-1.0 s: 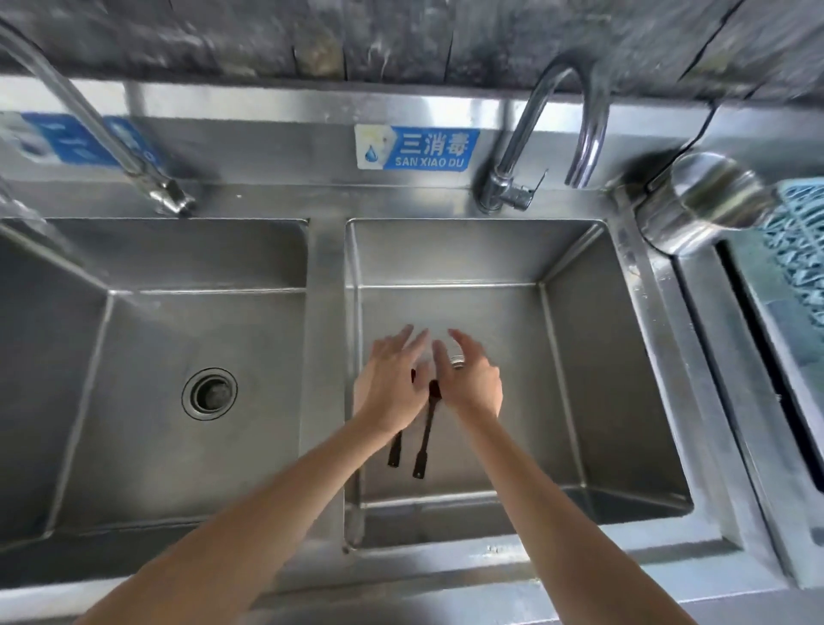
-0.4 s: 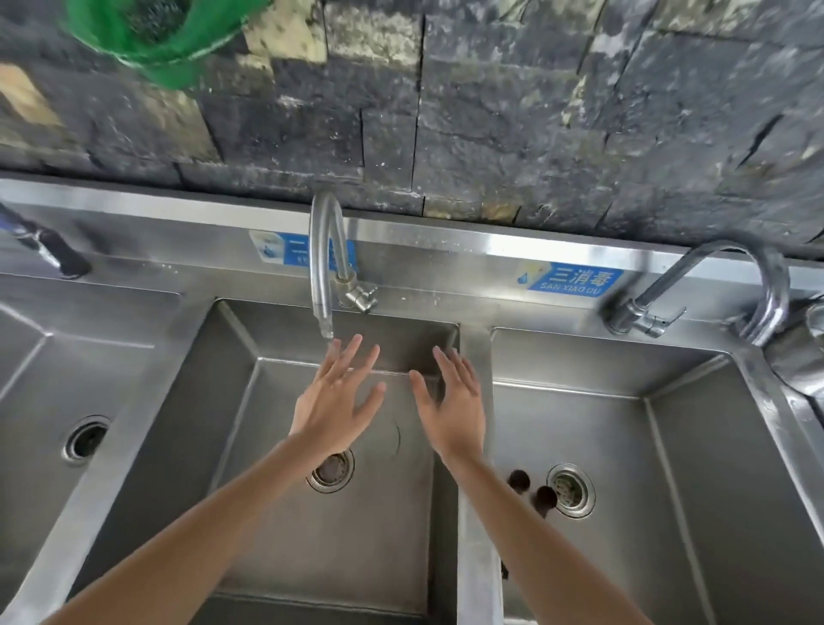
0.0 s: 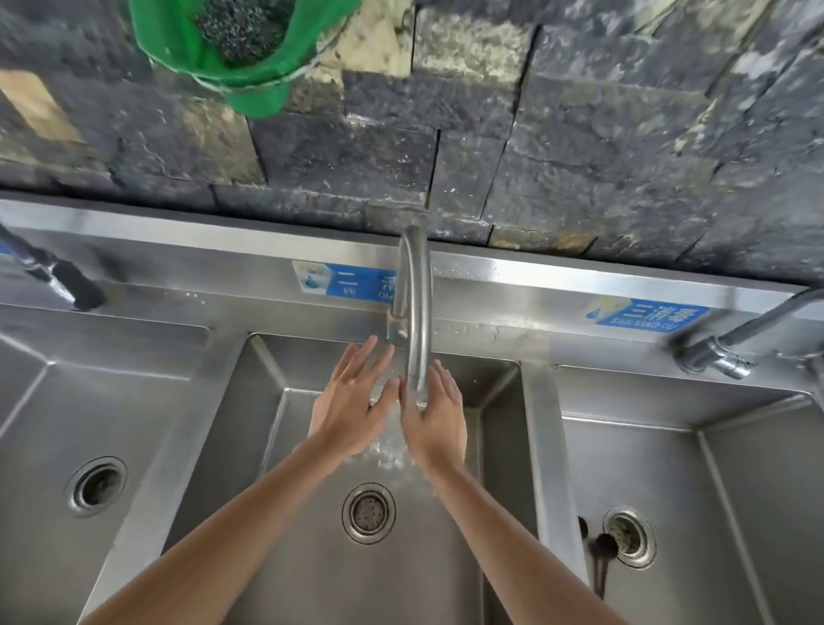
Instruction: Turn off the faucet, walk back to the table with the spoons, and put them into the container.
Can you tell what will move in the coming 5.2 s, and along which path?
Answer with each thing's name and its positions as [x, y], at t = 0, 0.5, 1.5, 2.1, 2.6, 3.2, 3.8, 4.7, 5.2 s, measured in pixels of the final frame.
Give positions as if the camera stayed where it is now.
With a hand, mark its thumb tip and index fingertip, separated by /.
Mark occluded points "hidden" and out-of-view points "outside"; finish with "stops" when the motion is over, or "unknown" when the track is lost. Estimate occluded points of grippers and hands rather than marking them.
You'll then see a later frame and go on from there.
dark long-handled spoon: [582, 530] [582, 530] [582, 530] [582, 530] [582, 530] [572, 563] [704, 530] [746, 598] outside
dark long-handled spoon: [601, 570] [601, 570] [601, 570] [601, 570] [601, 570] [602, 588] [793, 570] outside outside
left hand: [395, 378]/[393, 347] [394, 324]/[393, 299] [397, 344]/[392, 308] [588, 442]/[585, 402] [631, 521]/[608, 508] [571, 558]/[564, 554] [688, 528]/[694, 529] [711, 591]/[710, 598] outside
right hand: [401, 380]/[423, 360] [432, 348]/[434, 341] [425, 347]/[442, 316] [602, 430]/[615, 401] [660, 541]/[650, 522] [597, 570]/[597, 572] [771, 539]/[761, 529] outside outside

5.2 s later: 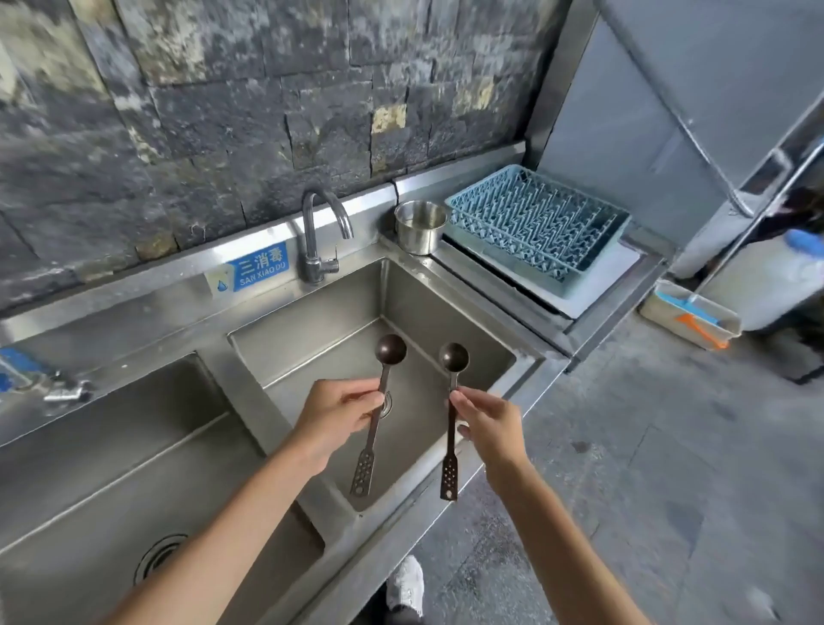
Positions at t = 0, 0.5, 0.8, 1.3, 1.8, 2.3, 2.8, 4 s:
dark long-handled spoon: [376, 412] [538, 579] outside hidden hidden hidden hidden hidden
dark long-handled spoon: [452, 419] outside outside hidden hidden hidden hidden hidden
left hand: [381, 400]/[392, 390] [536, 539]/[535, 501] outside unknown
right hand: [454, 396]/[451, 394] [661, 561]/[654, 539] outside unknown

